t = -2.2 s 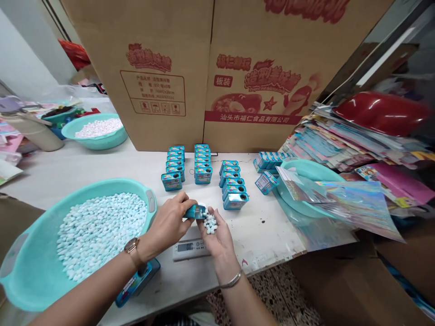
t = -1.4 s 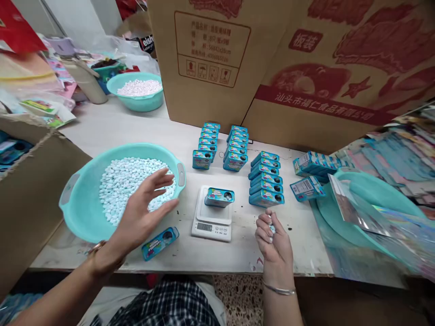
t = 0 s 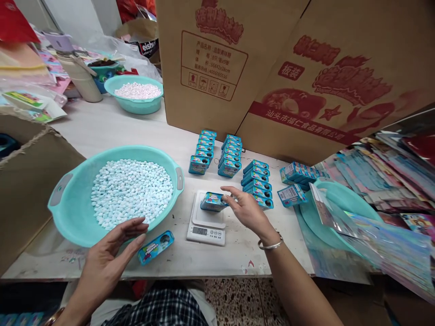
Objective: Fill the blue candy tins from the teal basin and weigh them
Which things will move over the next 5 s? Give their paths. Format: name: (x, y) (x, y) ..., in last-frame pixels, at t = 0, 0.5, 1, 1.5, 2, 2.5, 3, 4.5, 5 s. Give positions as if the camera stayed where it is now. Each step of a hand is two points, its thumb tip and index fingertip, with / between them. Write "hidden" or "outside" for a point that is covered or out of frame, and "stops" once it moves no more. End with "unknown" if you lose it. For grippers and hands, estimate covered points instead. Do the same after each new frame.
handful of pale blue candies: hidden hidden (254, 207) hidden hidden hidden hidden (235, 245) (262, 248)
left hand: (144, 237)/(142, 221) (142, 238)/(140, 223) (143, 237)/(140, 222) (143, 238)/(140, 222) (143, 239)/(140, 223) (143, 238)/(141, 222) (144, 239)/(141, 223) (228, 230)/(233, 230) (219, 209)/(225, 184)
right hand: (224, 196)/(219, 189) (242, 184)/(240, 189) (248, 194)/(248, 190) (226, 191)/(224, 196) (224, 195)/(221, 197) (227, 195)/(224, 196) (232, 196)/(229, 188) (237, 225)/(237, 227) (262, 233)/(264, 234)

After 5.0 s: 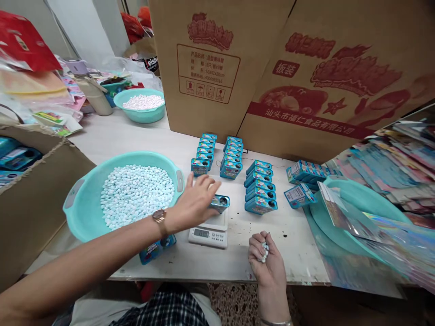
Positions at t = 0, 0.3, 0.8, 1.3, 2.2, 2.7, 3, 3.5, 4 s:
blue candy tin: (216, 203) (215, 200) (183, 146) (175, 156) stops
blue candy tin: (158, 248) (158, 248) (158, 248) (158, 248) (163, 244) (209, 209) (213, 206) stops
handful of pale blue candies: (264, 252) (252, 246) (258, 246) (250, 242) (247, 257) (251, 246) (255, 242) (252, 237) (247, 227)
left hand: (217, 211)/(222, 185) (212, 201)/(214, 194) (182, 146)/(184, 141) (179, 150)/(178, 136) (156, 246)/(171, 234) (209, 214)/(213, 205) (207, 207)/(193, 167) (138, 242)/(131, 223) (183, 224)/(182, 199)
right hand: (264, 235)/(267, 237) (252, 228)/(252, 230) (258, 227)/(257, 233) (249, 225)/(250, 229) (245, 237)/(245, 239) (255, 230)/(254, 230) (256, 232)/(258, 226) (253, 222)/(255, 221) (248, 214)/(250, 212)

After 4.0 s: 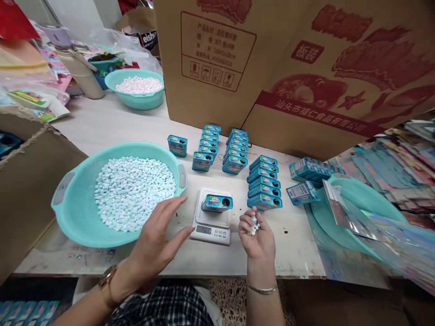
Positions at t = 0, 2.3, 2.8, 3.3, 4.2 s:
blue candy tin: (217, 203) (217, 203) (217, 203) (230, 207) (227, 203)
row of blue candy tins: (264, 183) (265, 162) stops
handful of pale blue candies: (254, 225) hidden (259, 216) (244, 216) (248, 216)
right hand: (255, 212)/(256, 210) (261, 178)/(260, 184) (263, 205)/(265, 206) (247, 206)/(248, 204) (250, 208)/(254, 204)

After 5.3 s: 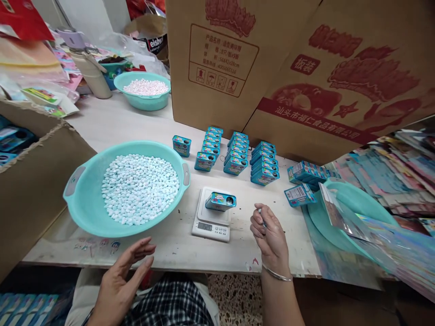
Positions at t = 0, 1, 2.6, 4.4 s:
blue candy tin: (221, 201) (221, 201) (225, 201) (175, 148)
left hand: (150, 258)/(148, 241) (153, 257)/(150, 241) (226, 205)/(232, 183) outside
right hand: (261, 207)/(256, 206) (270, 216)/(262, 210) (272, 225)/(271, 220) unknown

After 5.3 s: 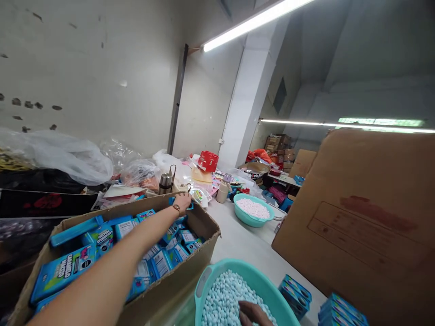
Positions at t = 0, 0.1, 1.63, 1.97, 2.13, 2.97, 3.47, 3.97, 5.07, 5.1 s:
pair of blue candy tins: (181, 202) (196, 200) (223, 293) (226, 297) (233, 298) (249, 309) (250, 303) hidden (250, 318) (251, 318)
left hand: (195, 205)/(194, 197) (196, 210)/(201, 196) (229, 288)/(218, 275) (234, 295)/(221, 275) (239, 312)/(231, 278) outside/(247, 292) (247, 325)/(246, 284) unknown

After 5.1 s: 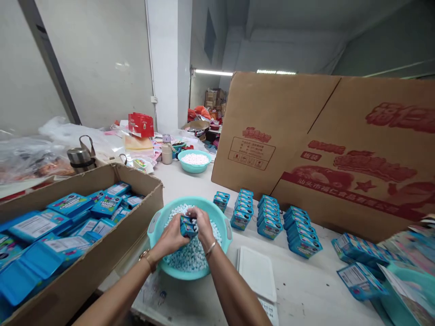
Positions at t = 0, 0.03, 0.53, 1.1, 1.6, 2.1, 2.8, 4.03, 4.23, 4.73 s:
pair of blue candy tins: (188, 226) (189, 226) (187, 239) (189, 231) (189, 221) (188, 224) hidden (172, 242) (175, 255) (171, 250)
left hand: (185, 240)/(187, 221) (185, 240)/(187, 222) (185, 244)/(186, 230) (187, 236)/(186, 217) (189, 231)/(187, 213) unknown
right hand: (193, 208)/(187, 214) (193, 208)/(186, 214) (196, 217)/(196, 219) (192, 209)/(191, 212) (194, 205)/(192, 208) (193, 206)/(192, 209) (201, 197)/(192, 203) (191, 256)/(192, 245) (193, 247)/(192, 245) (191, 240)/(194, 239)

